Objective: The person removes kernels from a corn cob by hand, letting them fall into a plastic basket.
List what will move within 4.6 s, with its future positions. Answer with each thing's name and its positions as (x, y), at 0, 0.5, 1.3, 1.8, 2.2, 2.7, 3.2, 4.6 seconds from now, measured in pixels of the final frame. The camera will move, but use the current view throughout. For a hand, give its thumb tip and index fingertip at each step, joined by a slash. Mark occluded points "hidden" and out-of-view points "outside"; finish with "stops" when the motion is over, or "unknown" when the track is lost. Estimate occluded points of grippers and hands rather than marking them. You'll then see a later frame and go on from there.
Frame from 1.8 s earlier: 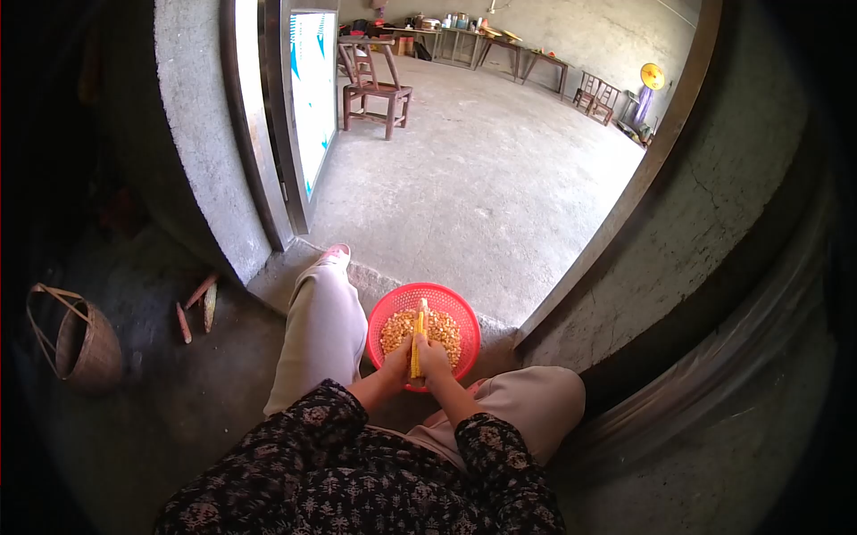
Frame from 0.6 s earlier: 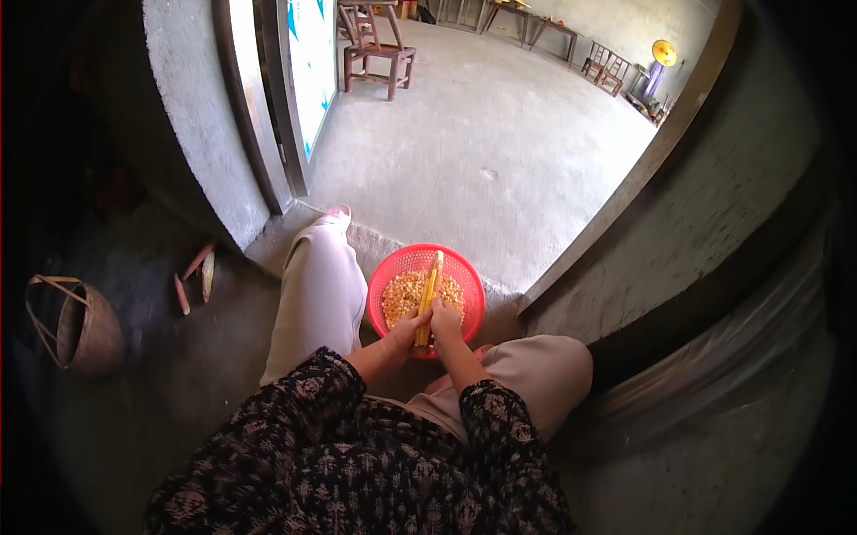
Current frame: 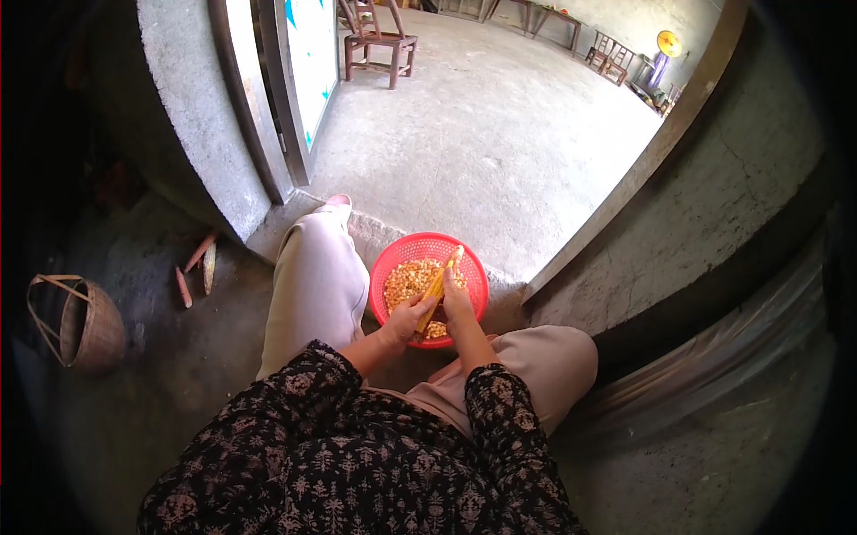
partly shelled yellow corn cob: (437, 290) (422, 291) stops
left hand: (433, 299)/(439, 301) (412, 293)/(419, 307) (406, 291)/(415, 304) stops
right hand: (447, 270)/(433, 280) (438, 269)/(423, 291) (430, 274)/(424, 294) (433, 274)/(422, 290) (434, 270)/(425, 293) (431, 274)/(424, 291) stops

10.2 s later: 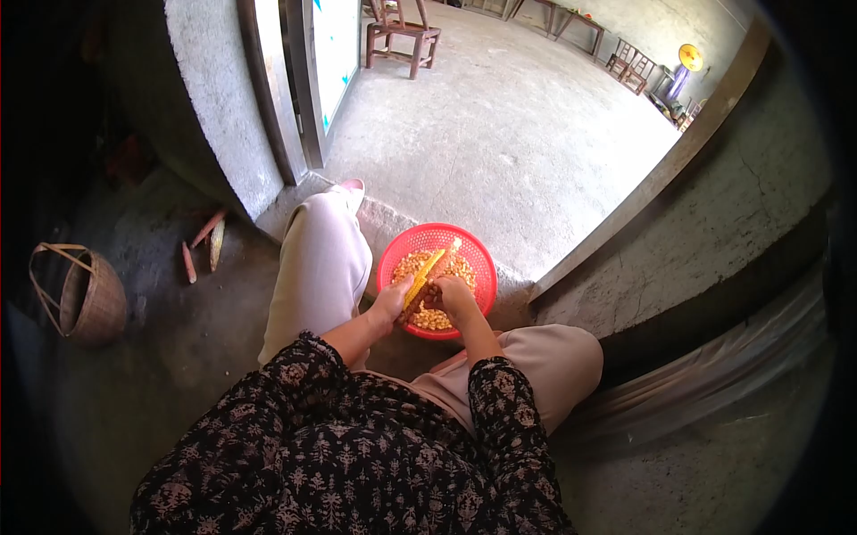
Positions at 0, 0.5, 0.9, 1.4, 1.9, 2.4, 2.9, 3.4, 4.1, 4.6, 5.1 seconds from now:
partly shelled yellow corn cob: (427, 278) (425, 276) (427, 276) (431, 272) (430, 284) (438, 286) (443, 285) (444, 281) stops
left hand: (413, 277)/(424, 288) (411, 276)/(422, 287) (412, 275)/(422, 287) (414, 283)/(424, 290) (412, 268)/(419, 278) (441, 249)/(440, 265) (444, 256)/(444, 270) (434, 250)/(442, 262) (441, 248)/(440, 258) (438, 242)/(445, 256) (445, 250)/(444, 262)
right hand: (433, 273)/(427, 284) (431, 276)/(425, 279) (452, 270)/(448, 267) (422, 285)/(418, 289) (427, 306)/(427, 305) (426, 299)/(430, 307) (431, 303)/(434, 307) (432, 295)/(431, 299) stops

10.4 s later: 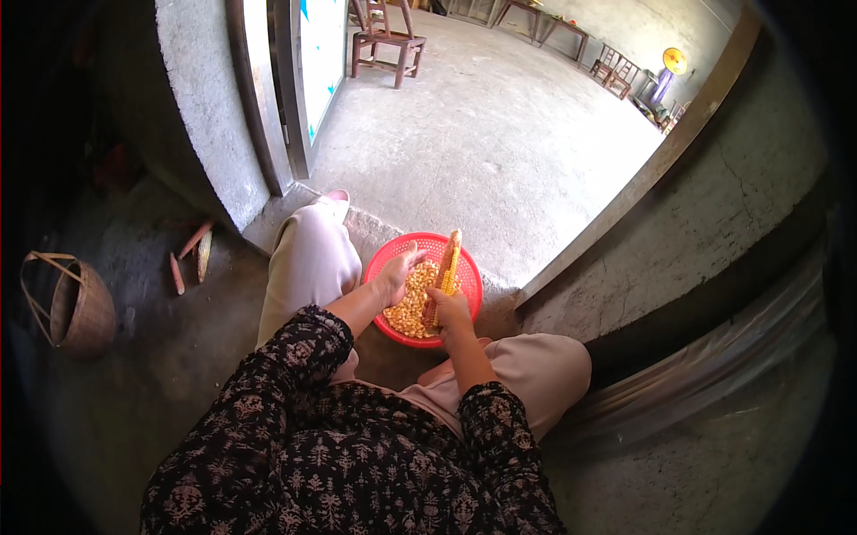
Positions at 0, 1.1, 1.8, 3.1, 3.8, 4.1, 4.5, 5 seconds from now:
partly shelled yellow corn cob: (443, 280) (424, 292) (457, 264) (452, 274) (455, 273) (452, 271) (448, 272) (458, 273)
left hand: (416, 241)/(431, 255) (418, 246)/(424, 259) (434, 234)/(438, 229) (438, 233)/(440, 236) (439, 241)/(440, 240) (438, 242)/(437, 241) (436, 241)/(435, 242) (440, 240)/(443, 241)
right hand: (430, 288)/(432, 291) (413, 306)/(416, 309) (459, 286)/(457, 285) (453, 296)/(458, 296) (456, 294)/(457, 295) (453, 295)/(458, 293) (451, 294)/(456, 288) (456, 291)/(460, 295)

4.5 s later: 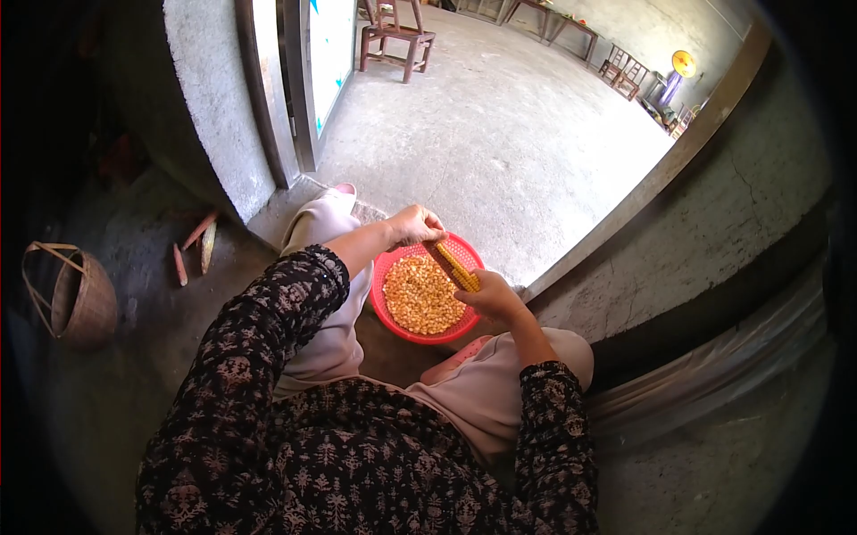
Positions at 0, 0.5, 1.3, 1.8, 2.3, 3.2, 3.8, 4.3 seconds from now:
partly shelled yellow corn cob: (455, 269) (466, 271) (461, 269) (461, 268) (463, 270) (466, 258) (438, 267) (433, 266)
left hand: (444, 237)/(444, 238) (449, 237)/(451, 238) (446, 242)/(445, 241) (449, 234)/(453, 235) (449, 243)/(450, 241) (444, 221)/(435, 210) (437, 236)/(436, 239) (436, 239)/(435, 243)
right hand: (458, 292)/(464, 286) (464, 289)/(468, 292) (461, 291)/(466, 285) (462, 292)/(466, 290) (461, 291)/(463, 294) (462, 279)/(468, 286) (433, 283)/(435, 290) (425, 290)/(431, 293)

